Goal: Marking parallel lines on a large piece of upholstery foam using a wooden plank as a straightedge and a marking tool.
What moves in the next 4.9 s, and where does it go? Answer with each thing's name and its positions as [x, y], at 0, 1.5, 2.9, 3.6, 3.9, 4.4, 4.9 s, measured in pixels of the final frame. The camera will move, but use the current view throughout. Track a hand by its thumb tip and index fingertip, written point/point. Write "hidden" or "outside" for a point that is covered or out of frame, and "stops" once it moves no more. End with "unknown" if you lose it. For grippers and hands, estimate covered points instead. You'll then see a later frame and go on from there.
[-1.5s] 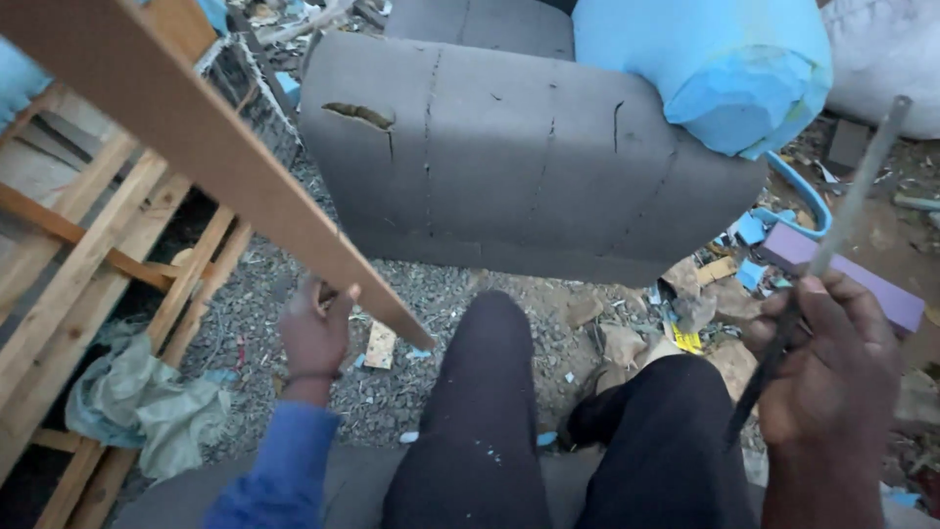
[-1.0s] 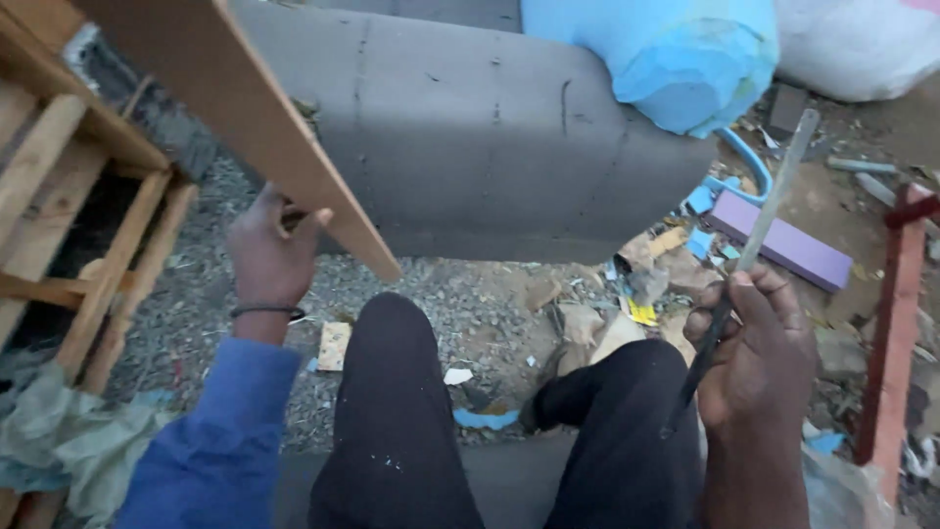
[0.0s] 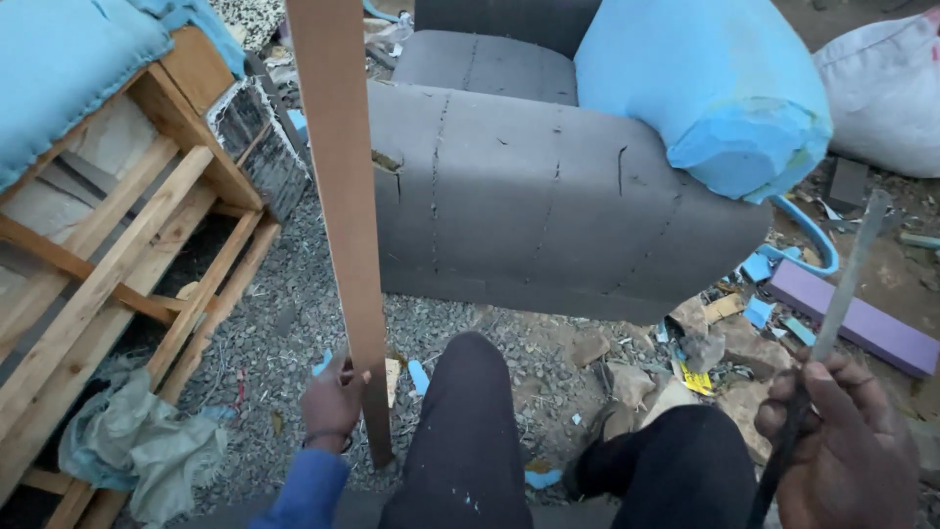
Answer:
long brown wooden plank: [347, 206] outside outside outside outside outside outside
thin metal hacksaw blade: [822, 350] outside outside outside outside outside outside
left hand: [365, 375]/[354, 349] outside outside outside outside outside outside
right hand: [825, 362]/[821, 366] outside outside outside outside outside outside

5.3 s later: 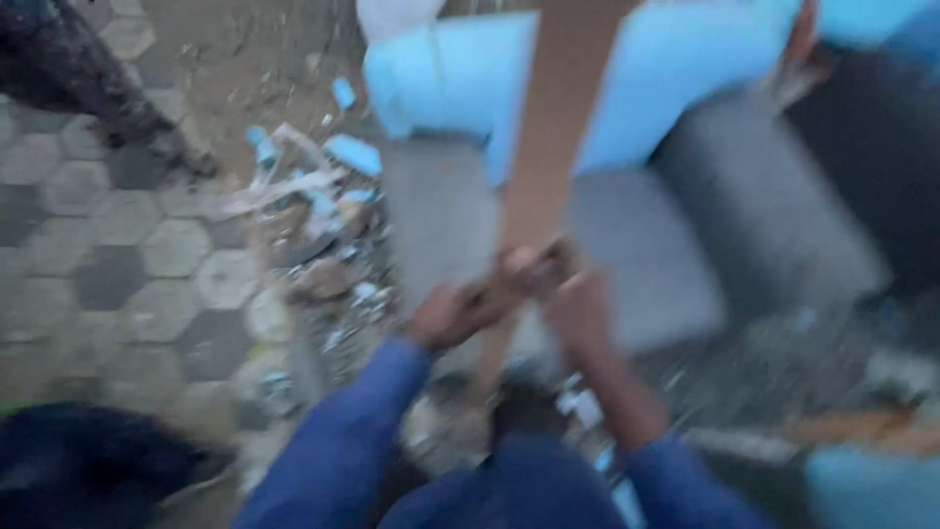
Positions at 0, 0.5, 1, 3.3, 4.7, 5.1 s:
long brown wooden plank: [540, 184] [609, 396] [534, 445] [413, 244] [415, 202] [396, 224]
thin metal hacksaw blade: [571, 322] [552, 514] [563, 408] hidden [328, 320] [407, 316]
left hand: [512, 323]/[501, 317] [534, 428]/[536, 390] [465, 450]/[480, 424] [379, 271]/[413, 245] [380, 239]/[391, 218] [380, 252]/[388, 234]
right hand: [522, 262]/[536, 276] [580, 405]/[593, 438] [469, 459]/[481, 465] [269, 332]/[263, 329] [309, 315]/[311, 318] [394, 315]/[400, 320]

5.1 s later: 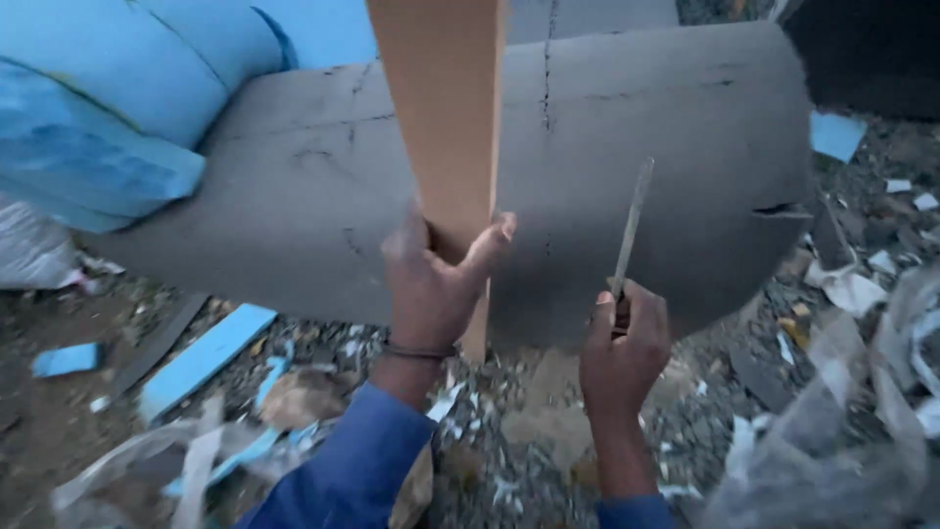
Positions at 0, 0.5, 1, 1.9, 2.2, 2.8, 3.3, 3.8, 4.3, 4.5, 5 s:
long brown wooden plank: [452, 154] [477, 265] [510, 242] [509, 240] [507, 253] [519, 243] [521, 249] [516, 241] [521, 232] [521, 238] [519, 240]
thin metal hacksaw blade: [624, 264] [617, 258] [631, 331] [607, 361] [610, 355] [603, 386] [613, 390] [606, 386] [586, 381] [585, 382] [595, 383]
left hand: [513, 222]/[459, 203] [491, 288]/[484, 260] [528, 293]/[527, 252] [521, 268]/[511, 213] [522, 259]/[507, 214] [524, 264]/[522, 225] [527, 268]/[523, 219] [522, 261]/[514, 208] stops
right hand: [612, 293]/[625, 284] [596, 287]/[598, 281] [617, 351]/[628, 332] [603, 368]/[607, 353] [606, 367]/[612, 354] [596, 400]/[602, 390] [606, 397]/[613, 390] [599, 394]/[608, 381] [581, 391]/[586, 379] [581, 392]/[583, 382] [590, 393]/[596, 381]

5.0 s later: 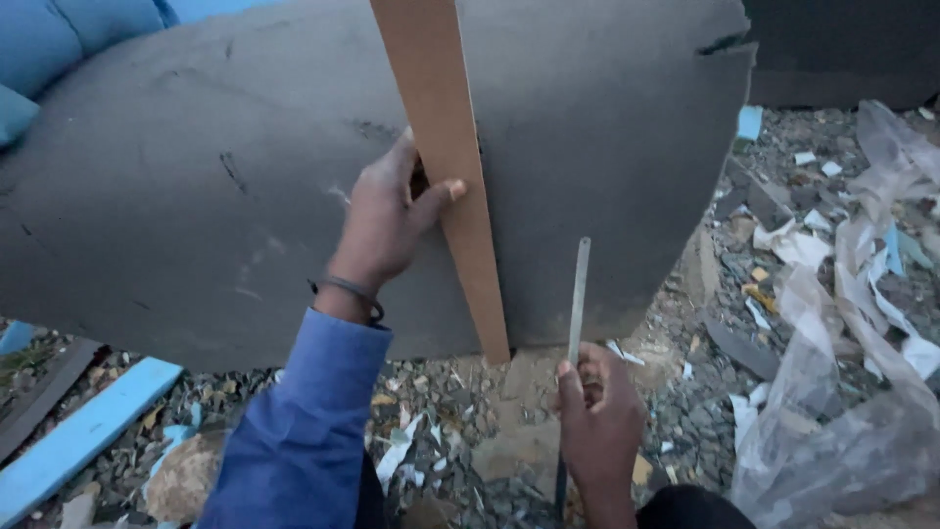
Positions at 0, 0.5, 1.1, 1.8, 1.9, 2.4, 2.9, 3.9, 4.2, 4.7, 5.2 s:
long brown wooden plank: [448, 159] [446, 146] [451, 155] [455, 197] [454, 200] [454, 211] [457, 208] [228, 217] [224, 208] [264, 242] [249, 226]
thin metal hacksaw blade: [573, 353] [506, 262] [509, 340] [526, 400] [525, 413] [512, 410] [503, 420] [532, 366] [514, 271] [449, 145] [448, 129]
left hand: [459, 183]/[443, 123] [456, 181]/[441, 137] [455, 182]/[445, 133] [454, 179]/[441, 137] [453, 179]/[438, 133] [455, 180]/[433, 122] [456, 180]/[435, 125] [236, 236]/[222, 182] [237, 237]/[220, 193] [247, 212]/[235, 185] [248, 210]/[227, 188]
right hand: [570, 364]/[574, 352] [514, 302]/[518, 284] [517, 385]/[523, 364] [529, 429]/[527, 411] [524, 436]/[526, 419] [512, 396]/[510, 385] [510, 377]/[512, 363] [530, 371]/[535, 367] [508, 301]/[515, 295] [405, 144]/[417, 157] [408, 144]/[416, 153]

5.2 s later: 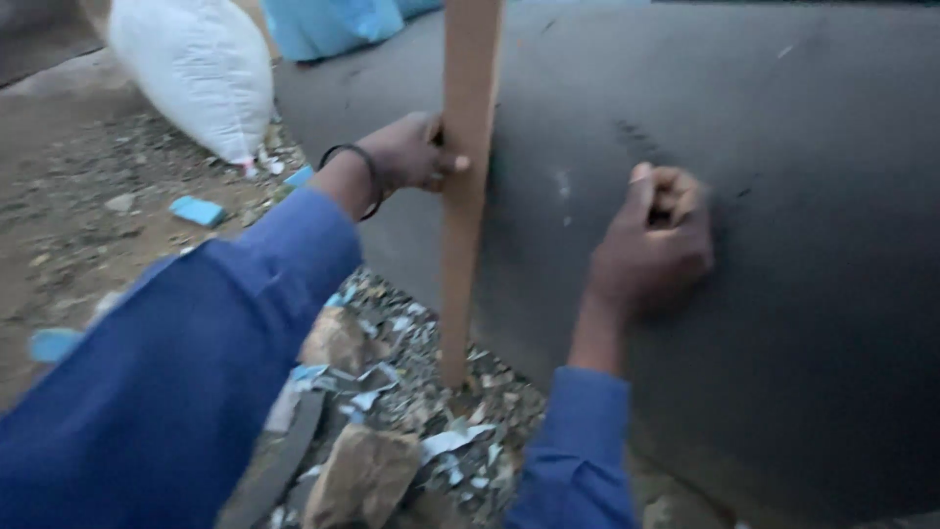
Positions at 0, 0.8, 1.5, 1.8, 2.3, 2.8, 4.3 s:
long brown wooden plank: [466, 176] [466, 136] [424, 100] [398, 145] [498, 118] [485, 127] [440, 109]
thin metal hacksaw blade: [702, 171] [717, 147] [515, 320] [545, 383] [502, 351] [489, 338] [446, 232]
left hand: [473, 163]/[470, 139] [488, 165]/[454, 127] [408, 118]/[431, 123] [389, 105]/[419, 95] [417, 115]/[442, 130] [418, 115]/[445, 105] [422, 108]/[443, 86]
right hand: [648, 167]/[650, 179] [643, 174]/[655, 179] [468, 308]/[480, 312] [495, 365]/[505, 365] [457, 333]/[483, 342] [445, 312]/[482, 322] [435, 265]/[445, 246]

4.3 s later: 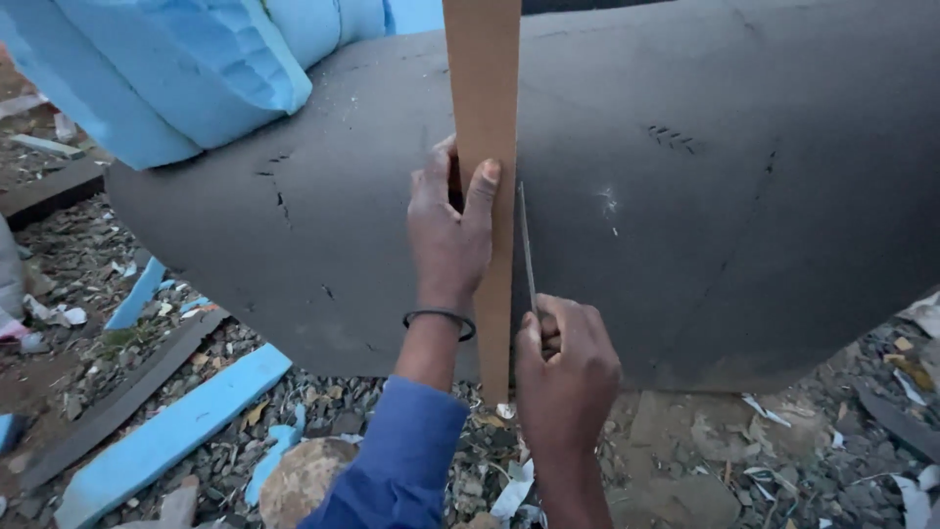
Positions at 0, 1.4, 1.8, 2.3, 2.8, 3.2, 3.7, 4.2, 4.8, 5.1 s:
long brown wooden plank: [489, 162] [497, 243] [498, 234] [489, 226] [356, 256] [172, 193] [164, 176] [208, 171] [207, 182] [219, 140]
thin metal hacksaw blade: [530, 287] [509, 457] [510, 406] [530, 344] [529, 365] [498, 358] [439, 371] [448, 374] [439, 378] [440, 373]
left hand: [488, 168]/[464, 137] [483, 165]/[443, 119] [487, 171]/[461, 128] [480, 168]/[463, 137] [268, 152]/[246, 104] [85, 170]/[155, 199] [101, 175]/[167, 191] [150, 163]/[201, 165] [159, 148]/[181, 143] [198, 141]/[216, 148]
right hand: [535, 326]/[540, 301] [510, 421]/[509, 416] [508, 398]/[515, 395] [538, 359]/[547, 299] [527, 374]/[523, 373] [495, 364]/[488, 375] [435, 380]/[429, 394] [443, 383]/[440, 395] [434, 388]/[431, 395] [437, 389]/[434, 396]

